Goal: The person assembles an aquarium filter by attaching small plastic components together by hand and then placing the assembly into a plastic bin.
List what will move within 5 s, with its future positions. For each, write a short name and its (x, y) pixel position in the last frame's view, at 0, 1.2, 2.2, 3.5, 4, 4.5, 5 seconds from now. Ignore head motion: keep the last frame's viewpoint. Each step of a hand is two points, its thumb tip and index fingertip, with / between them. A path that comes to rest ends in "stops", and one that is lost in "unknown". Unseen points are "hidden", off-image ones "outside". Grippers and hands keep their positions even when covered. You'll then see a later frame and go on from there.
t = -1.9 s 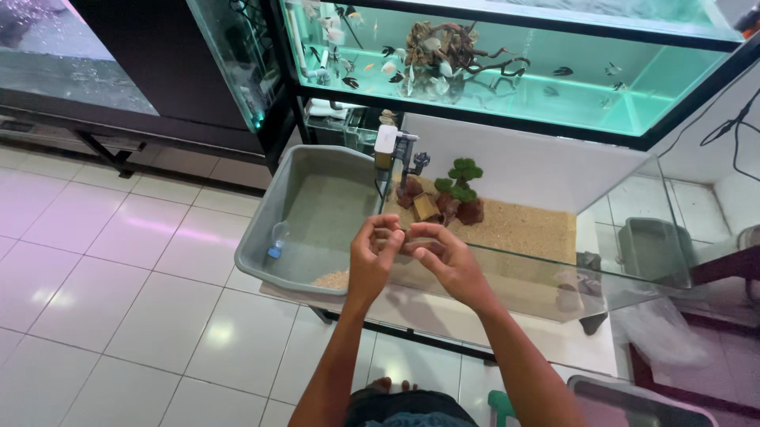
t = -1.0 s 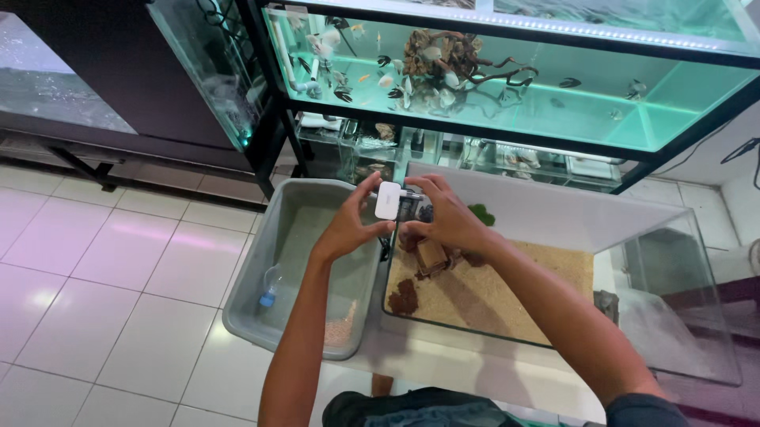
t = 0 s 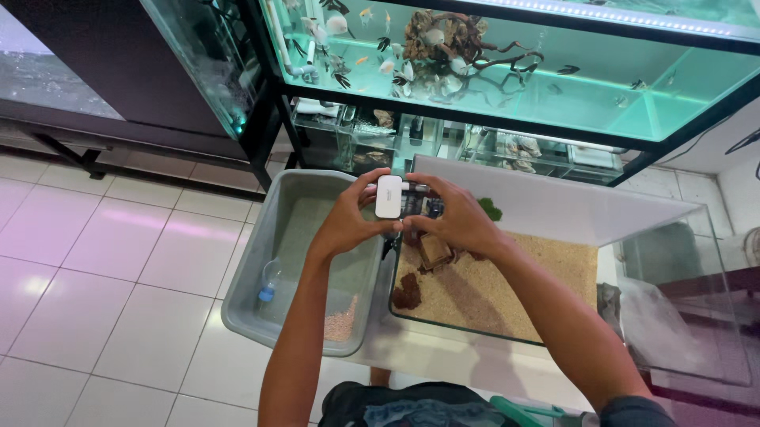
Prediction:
aquarium filter with white lid and cord: (389, 199) (390, 192) (416, 191) (469, 409) outside outside outside
gray branched intake pipe assembly: (419, 208) (419, 192) (427, 230) (517, 396) outside outside outside
round smoky plastic skimmer cup: (435, 206) (433, 193) hidden (543, 389) outside outside outside
left hand: (404, 233)/(389, 170) (383, 208)/(386, 204) (368, 193)/(372, 155) outside/(436, 314) outside/(437, 350) outside/(422, 358) outside/(435, 401)
right hand: (406, 225)/(405, 174) (405, 214)/(409, 164) (432, 206)/(440, 158) (471, 403)/(479, 308) outside/(490, 338) outside/(458, 369) outside/(460, 399)

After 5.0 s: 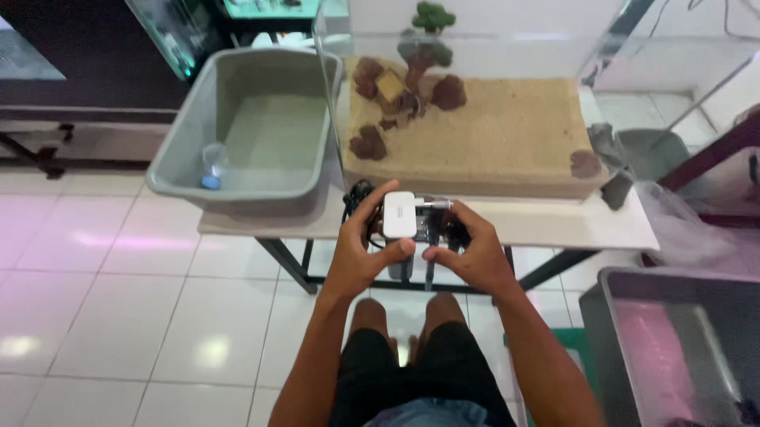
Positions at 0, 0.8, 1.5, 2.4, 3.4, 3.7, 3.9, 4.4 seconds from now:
aquarium filter with white lid and cord: (401, 222) (440, 274) (440, 248) (412, 257) (413, 253) (415, 253) (417, 254) (411, 246)
gray branched intake pipe assembly: (433, 246) (472, 298) (478, 271) (455, 259) (455, 258) (456, 260) (466, 270) (475, 270)
round smoky plastic skimmer cup: (457, 234) (488, 290) (489, 258) (465, 246) (463, 245) (464, 247) (469, 246) (473, 244)
short gray plastic tube: (429, 278) (463, 331) (476, 300) hidden hidden hidden (489, 312) (495, 311)
left hand: (418, 251)/(396, 186) (448, 298)/(439, 243) (445, 260)/(436, 218) (422, 246)/(401, 228) (424, 237)/(422, 213) (424, 236)/(423, 212) (423, 239)/(427, 214) (414, 225)/(414, 205)
right hand: (423, 256)/(434, 206) (454, 307)/(468, 255) (516, 244)/(484, 218) (448, 257)/(444, 252) (443, 259)/(448, 265) (447, 255)/(458, 266) (451, 260)/(457, 272) (453, 258)/(458, 266)

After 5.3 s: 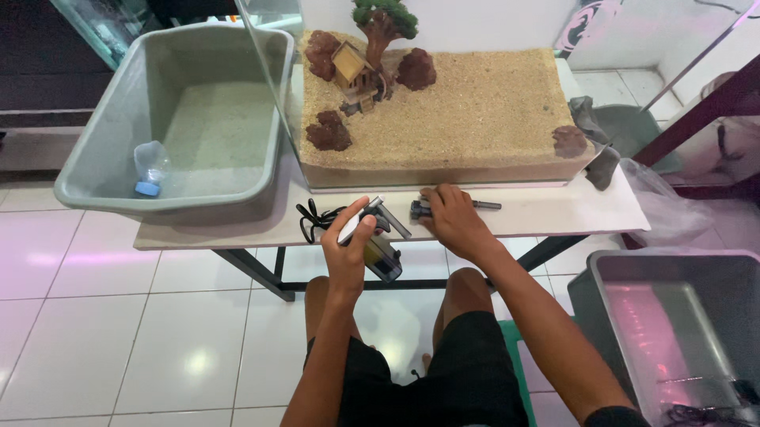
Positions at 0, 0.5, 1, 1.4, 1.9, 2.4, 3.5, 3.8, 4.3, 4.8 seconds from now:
aquarium filter with white lid and cord: (374, 241) (373, 240) (375, 238) (384, 231) (371, 209) (360, 211) (364, 211) (364, 210) (370, 209) (377, 210)
left hand: (376, 218)/(370, 198) (371, 217)/(365, 199) (372, 214)/(366, 193) (388, 218)/(378, 189) (334, 203)/(324, 184) (330, 217)/(312, 201) (309, 224)/(319, 201) (317, 228)/(325, 200) (355, 221)/(346, 196) (368, 217)/(356, 187)
right hand: (422, 222)/(427, 193) (423, 226)/(424, 190) (430, 218)/(433, 203) (385, 284)/(410, 194) (374, 239)/(377, 172) (369, 240)/(357, 177) (370, 227)/(366, 188) (376, 228)/(370, 187) (380, 212)/(375, 190) (391, 228)/(401, 178)

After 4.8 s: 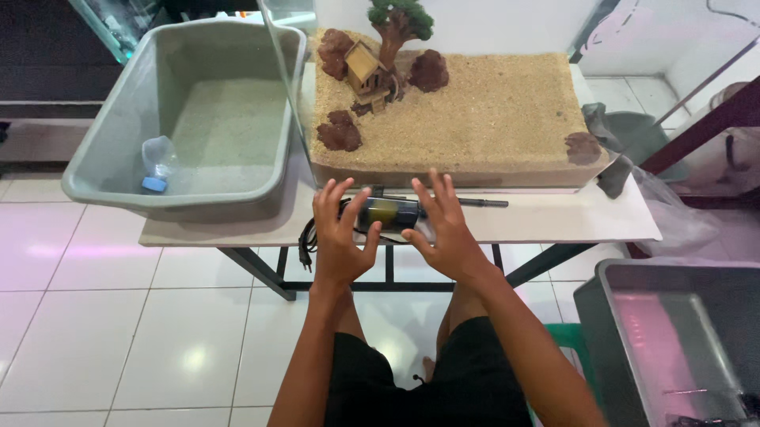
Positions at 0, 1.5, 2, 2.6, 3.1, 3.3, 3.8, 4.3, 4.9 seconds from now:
gray branched intake pipe assembly: (465, 203) (480, 223) (489, 224) (478, 224) (486, 226) (483, 227) (465, 243) (431, 245) (430, 245)
round smoky plastic skimmer cup: hidden (436, 220) (441, 215) (440, 216) (453, 216) stops
short gray plastic tube: (494, 203) (538, 237) hidden hidden hidden hidden hidden hidden hidden
left hand: (379, 220)/(369, 189) (427, 229)/(437, 220) (427, 227)/(442, 209) (432, 228)/(445, 215) (452, 226)/(445, 214) (452, 225)/(440, 214) (461, 249)/(450, 229) (414, 242)/(420, 231) (426, 241)/(427, 229)
right hand: (402, 232)/(414, 181) (477, 235)/(474, 214) (483, 236)/(487, 210) (472, 239)/(479, 211) (478, 239)/(486, 212) (476, 240)/(485, 213) (451, 256)/(467, 229) (446, 258)/(445, 245) (441, 256)/(434, 244)

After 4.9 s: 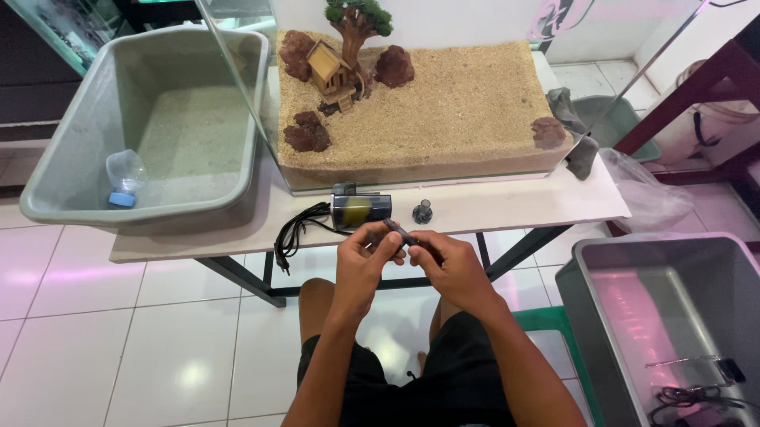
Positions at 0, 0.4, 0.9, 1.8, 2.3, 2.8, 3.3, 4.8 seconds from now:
gray branched intake pipe assembly: (401, 237) (399, 239) (397, 239) (402, 231) (408, 234) (431, 244) (434, 242) (422, 246)
short gray plastic tube: hidden hidden hidden hidden (445, 263) (449, 216) (455, 218) hidden
left hand: (396, 234)/(397, 222) (410, 239)/(408, 229) (408, 243)/(408, 233) (411, 228)/(411, 218) (414, 234)/(401, 218) (435, 241)/(427, 241) (455, 249)/(431, 247) (437, 240)/(431, 237)
right hand: (413, 247)/(406, 237) (411, 246)/(417, 240) (418, 241)/(413, 250) (420, 239)/(425, 255) (436, 239)/(430, 224) (448, 221)/(451, 210) (445, 224)/(441, 224) (446, 262)/(433, 231)

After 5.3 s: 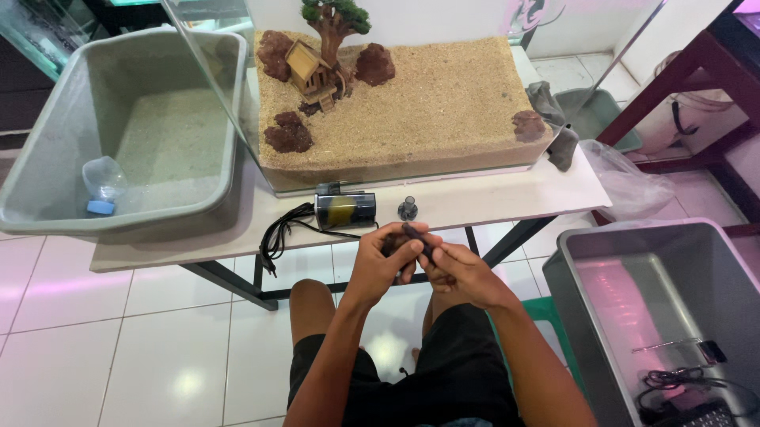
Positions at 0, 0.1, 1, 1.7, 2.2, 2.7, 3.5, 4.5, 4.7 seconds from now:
gray branched intake pipe assembly: (412, 242) (411, 239) (407, 221) (383, 208) stops
short gray plastic tube: hidden hidden (434, 232) (428, 216) (443, 196) (433, 208) (434, 202) stops
left hand: (422, 242)/(427, 226) (424, 241)/(429, 218) (425, 222)/(425, 201) (409, 203)/(398, 197) (414, 204)/(403, 196) (410, 207)/(400, 199) (413, 204)/(403, 194) stops
right hand: (433, 251)/(426, 263) (433, 250)/(425, 263) (436, 229)/(429, 247) (428, 218)/(422, 215) (433, 203)/(440, 190) (424, 218)/(431, 193) stops

